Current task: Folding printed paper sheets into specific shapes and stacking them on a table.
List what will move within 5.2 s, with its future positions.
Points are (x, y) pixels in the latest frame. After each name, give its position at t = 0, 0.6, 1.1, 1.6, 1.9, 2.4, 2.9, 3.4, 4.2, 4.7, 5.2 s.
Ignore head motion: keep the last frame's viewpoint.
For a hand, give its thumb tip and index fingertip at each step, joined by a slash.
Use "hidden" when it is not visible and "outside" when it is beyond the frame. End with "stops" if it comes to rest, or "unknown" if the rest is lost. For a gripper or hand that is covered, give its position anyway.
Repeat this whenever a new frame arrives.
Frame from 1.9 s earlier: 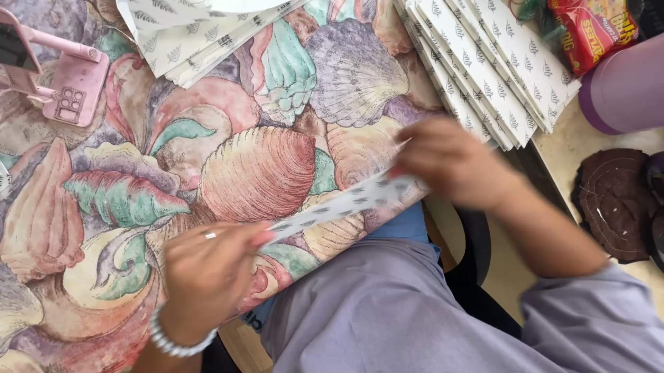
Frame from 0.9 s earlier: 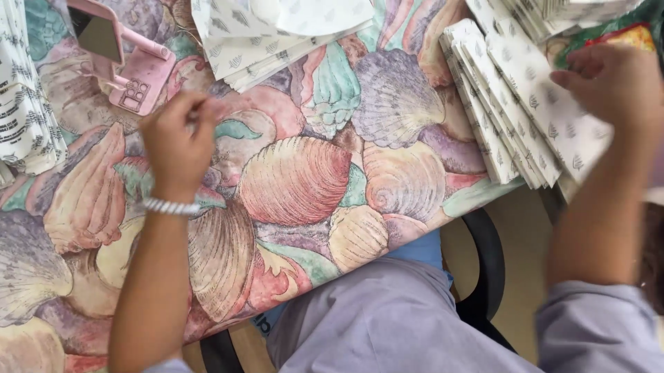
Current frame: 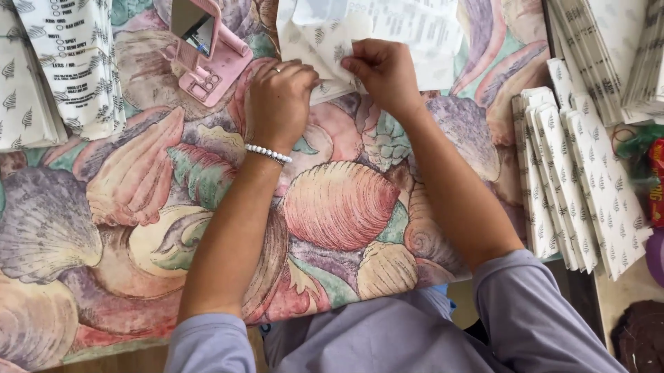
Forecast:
leaf-print paper sheet with logo: (358, 41) (363, 41) (348, 52) (319, 99) (269, 174) (339, 224) (347, 213) (358, 236) (360, 236) (372, 207) (365, 201)
left hand: (317, 74)/(319, 79) (302, 77)/(312, 77) (256, 48)/(289, 55) (277, 112)/(272, 118) (210, 198)/(214, 181) (271, 221)/(270, 202) (280, 237)/(285, 207) (284, 229)/(289, 215) (287, 238)/(291, 223) (289, 229)/(294, 214) (286, 225)/(292, 204)
right hand: (341, 62)/(341, 62) (320, 90)/(342, 19) (342, 108)/(336, 65) (351, 20)/outside (372, 63)/(375, 4) (408, 196)/(435, 123) (425, 223)/(497, 158) (434, 218)/(470, 164) (444, 215)/(461, 186) (433, 212)/(455, 186) (427, 212)/(446, 192)

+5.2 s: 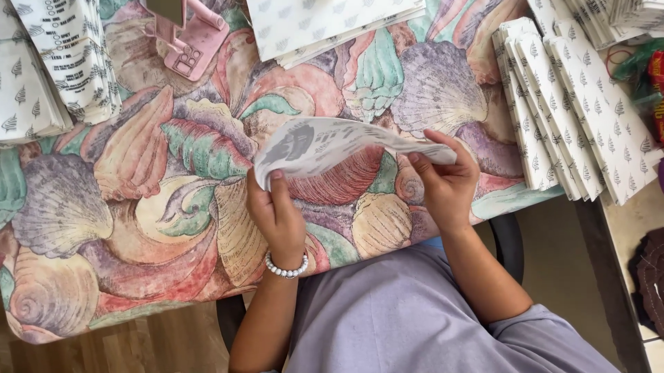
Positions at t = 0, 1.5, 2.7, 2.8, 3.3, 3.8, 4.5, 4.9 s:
leaf-print paper sheet with logo: (342, 143) (354, 143) (347, 196) (363, 206) stops
left hand: (271, 175)/(275, 156) (273, 175)/(281, 165) (292, 215)/(304, 201) (293, 216)/(285, 192) (310, 158)/(311, 153) (302, 163)/(306, 161) (298, 167)/(300, 168) (314, 178)/(326, 162)
right hand: (411, 155)/(427, 132) (412, 148)/(438, 114) (379, 147)/(377, 147) (367, 154)/(366, 154) (351, 146)/(357, 147) (357, 154)/(355, 155) (356, 161)/(344, 158) (356, 162)/(345, 158)

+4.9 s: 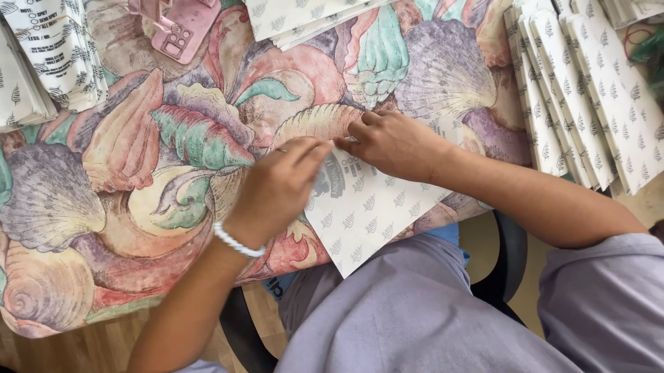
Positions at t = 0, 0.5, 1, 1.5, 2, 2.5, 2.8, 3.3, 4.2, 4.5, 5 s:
leaf-print paper sheet with logo: (371, 195) (378, 187) (378, 186) (377, 185) (376, 185) (377, 183) (378, 185) (378, 182) (379, 181) (378, 189) (380, 187)
left hand: (317, 164)/(329, 147) (337, 171)/(332, 142) (334, 175)/(338, 136) (334, 179)/(346, 141) (337, 173)/(355, 137) (336, 172)/(354, 139) (336, 172)/(352, 138) (332, 176)/(335, 144) (335, 175)/(345, 140) (329, 175)/(336, 144) (378, 151)/(366, 127)
right hand: (361, 146)/(349, 143) (421, 121)/(409, 124) (429, 130)/(410, 124) (428, 139)/(402, 133) (425, 137)/(398, 131) (442, 133)/(445, 134) (417, 132)/(414, 132) (446, 130)/(442, 131) (435, 135)/(431, 136) (363, 156)/(358, 151) (439, 141)/(430, 132)

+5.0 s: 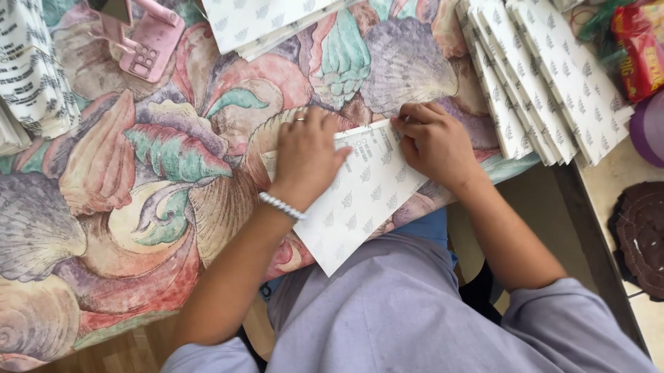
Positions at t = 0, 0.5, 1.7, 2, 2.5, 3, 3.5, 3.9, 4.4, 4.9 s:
leaf-print paper sheet with logo: (353, 184) (378, 124) (376, 154) (364, 145) (349, 133) (362, 146) (362, 143) (358, 146) stops
left hand: (347, 150)/(333, 128) (329, 136)/(327, 131) (287, 164)/(269, 137) (275, 154)/(276, 146) (260, 157)/(263, 154) (296, 205)/(301, 198) (292, 203)/(294, 198) (287, 202)/(289, 201) (287, 204)/(292, 195) (283, 202)/(294, 184)
right hand: (404, 134)/(394, 126) (404, 130)/(433, 62) (362, 118)/(348, 114) (350, 115)/(341, 107) (329, 203)/(332, 201) (327, 210)/(325, 196) (324, 191)/(320, 187) (314, 190)/(316, 186) (321, 188)/(313, 188) (328, 182)/(320, 184)

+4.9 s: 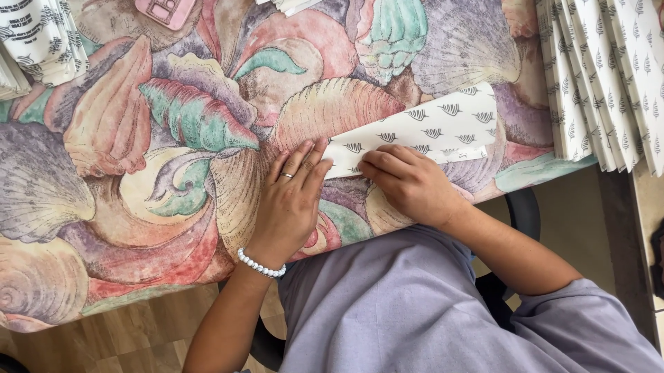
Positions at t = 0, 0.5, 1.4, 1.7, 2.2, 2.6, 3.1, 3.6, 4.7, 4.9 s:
leaf-print paper sheet with logo: (410, 133) (413, 133) (400, 122) (401, 124) (395, 127) (392, 127) stops
left hand: (318, 184)/(330, 165) (317, 183)/(332, 160) (299, 134)/(310, 127) (304, 161)/(317, 150) (307, 169)/(318, 156) (317, 201)/(329, 177) (315, 185)/(325, 178) (325, 189)/(333, 181) stops
right hand: (373, 168)/(362, 168) (364, 173)/(361, 162) (354, 185)/(355, 173) (355, 187)/(354, 175) (345, 180)/(345, 174) (344, 177)/(348, 173) (361, 167)/(362, 169) (374, 162)/(374, 164) (412, 153)/(406, 153) (425, 150)/(419, 148)

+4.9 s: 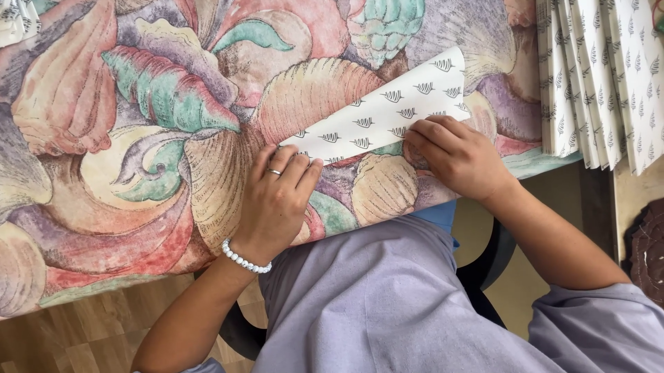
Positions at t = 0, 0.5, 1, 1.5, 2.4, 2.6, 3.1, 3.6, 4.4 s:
left hand: (308, 174)/(318, 164) (307, 174)/(317, 164) (304, 176)/(317, 164) (309, 172)/(317, 164) (312, 171)/(312, 167) (316, 171)/(315, 164) (313, 169)/(316, 166) (324, 200)/(360, 158) (330, 151)/(335, 155)
right hand: (418, 141)/(412, 139) (445, 129)/(435, 129) (443, 129)/(437, 129) (405, 143)/(403, 142) (423, 136)/(420, 133) (365, 139)/(344, 126) (434, 68)/(410, 72) (411, 138)/(400, 134) (448, 130)/(425, 130)

